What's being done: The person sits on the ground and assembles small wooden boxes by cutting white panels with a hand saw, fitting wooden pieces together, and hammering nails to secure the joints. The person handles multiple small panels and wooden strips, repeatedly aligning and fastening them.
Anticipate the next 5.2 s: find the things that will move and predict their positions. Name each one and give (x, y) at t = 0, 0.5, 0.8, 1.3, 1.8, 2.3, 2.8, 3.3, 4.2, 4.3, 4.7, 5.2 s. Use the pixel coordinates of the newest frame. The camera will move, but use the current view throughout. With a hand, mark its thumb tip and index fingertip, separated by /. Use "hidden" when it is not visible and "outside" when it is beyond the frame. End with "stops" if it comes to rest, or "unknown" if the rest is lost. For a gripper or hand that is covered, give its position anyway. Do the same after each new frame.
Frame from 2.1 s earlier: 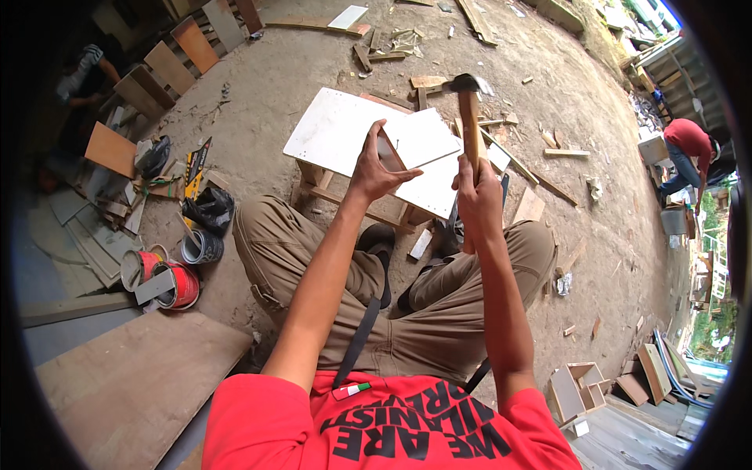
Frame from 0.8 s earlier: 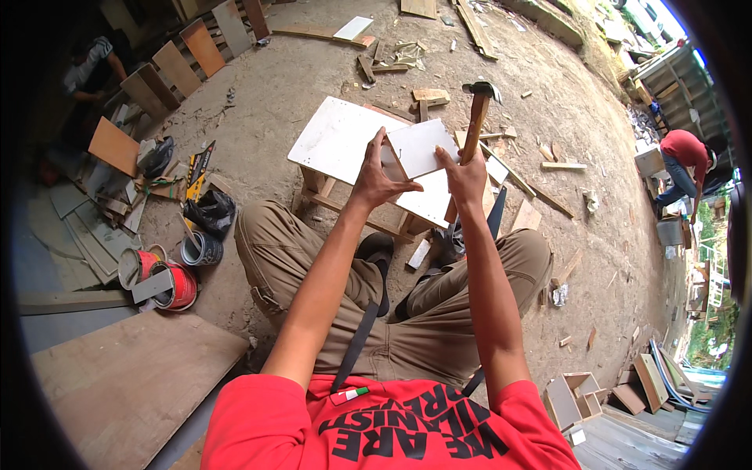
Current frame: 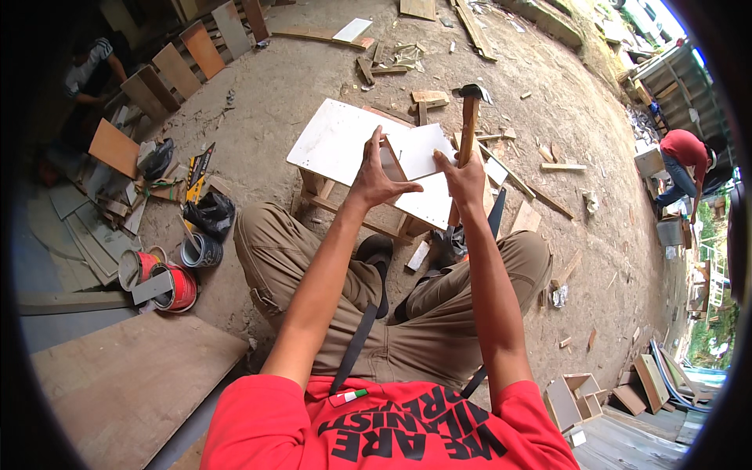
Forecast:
claw hammer with wooden handle: (466, 143) (467, 141) (449, 163) (444, 167) (437, 180) (455, 164) (445, 157) (466, 138) (466, 147) (470, 141) (469, 157) (474, 156)
right hand: (435, 153)/(455, 157) (453, 152)/(460, 163) (449, 188)/(453, 195) (445, 202)/(455, 209) (447, 207)/(457, 210) (456, 193)/(465, 203) (457, 175)/(472, 185) (465, 163)/(473, 178) (464, 172)/(473, 184) (463, 163)/(473, 173) (447, 152)/(455, 163) (453, 154)/(459, 162)

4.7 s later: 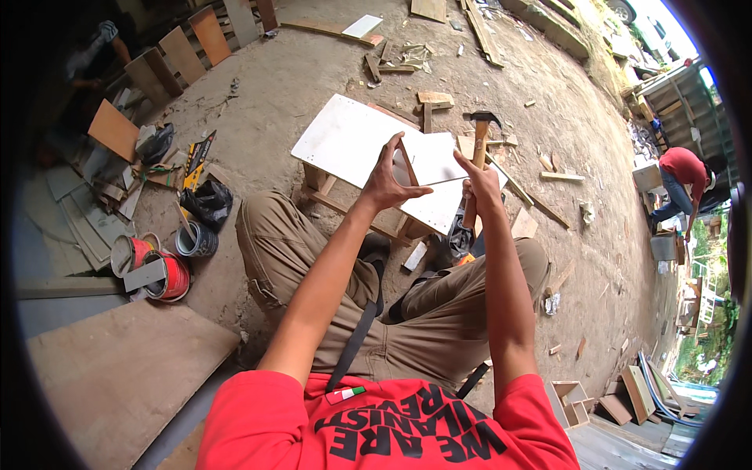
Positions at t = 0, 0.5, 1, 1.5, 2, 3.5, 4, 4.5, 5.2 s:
claw hammer with wooden handle: (477, 162) (482, 162) (480, 162) (478, 161) (478, 161) (493, 154) (461, 184) (473, 173) (478, 157)
right hand: (455, 155)/(462, 167) (462, 158)/(466, 167) (459, 160)/(466, 170) (457, 160)/(467, 168) (458, 162)/(465, 171) (481, 156)/(481, 169) (462, 206)/(470, 218) (475, 200)/(482, 209) (479, 187)/(487, 200)

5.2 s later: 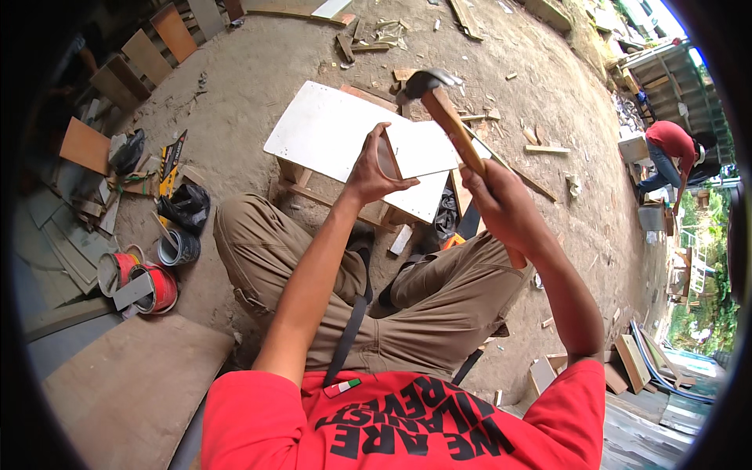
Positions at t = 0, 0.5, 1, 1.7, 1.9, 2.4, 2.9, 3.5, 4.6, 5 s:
claw hammer with wooden handle: (462, 143) (463, 157) (476, 141) (470, 162) (469, 159) (467, 149) (471, 149) (446, 143) (429, 146) (432, 146)
small white wooden box assembly: (418, 150) (416, 152) (422, 154) (419, 154) (420, 154) (412, 154) (411, 149) (399, 134) stops
left hand: (419, 185)/(387, 122) (416, 186)/(389, 125) (420, 190)/(394, 127) (419, 191)/(390, 125) (423, 193)/(388, 123) (383, 145)/(381, 122) (385, 124)/(383, 142) (376, 133)/(379, 139) (375, 112)/(374, 121) (385, 115)/(379, 118)
right hand: (465, 176)/(474, 188) (467, 181)/(476, 197) (464, 179)/(471, 195) (446, 155)/(455, 167) (447, 158)/(452, 167) (445, 151)/(451, 160) (448, 147)/(455, 157) (423, 146)/(423, 151) (412, 163)/(416, 162) (413, 163)/(419, 164)

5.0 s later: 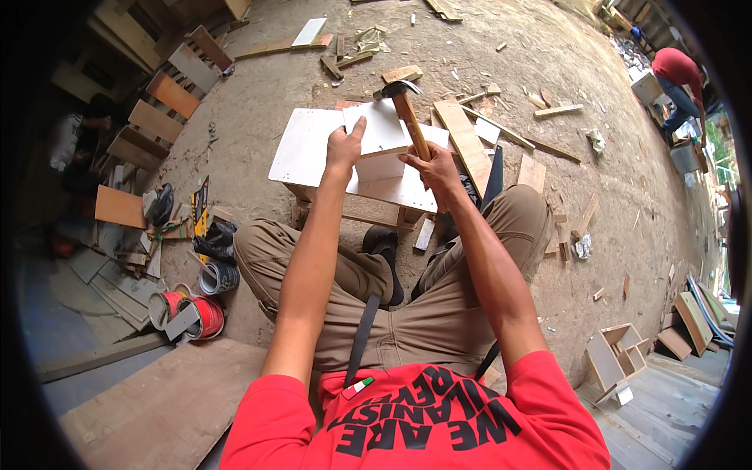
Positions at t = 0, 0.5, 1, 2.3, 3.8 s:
claw hammer with wooden handle: (415, 135) (432, 148) (418, 162) (415, 164) (420, 198)
left hand: (364, 120)/(363, 124) (349, 124)/(348, 126) (353, 120)/(353, 122) (355, 119)/(356, 123) (365, 120)/(366, 129)
right hand: (400, 156)/(409, 156) (429, 157)/(437, 155) (385, 160)/(393, 142) (408, 176)/(432, 159) (447, 220)/(451, 198)

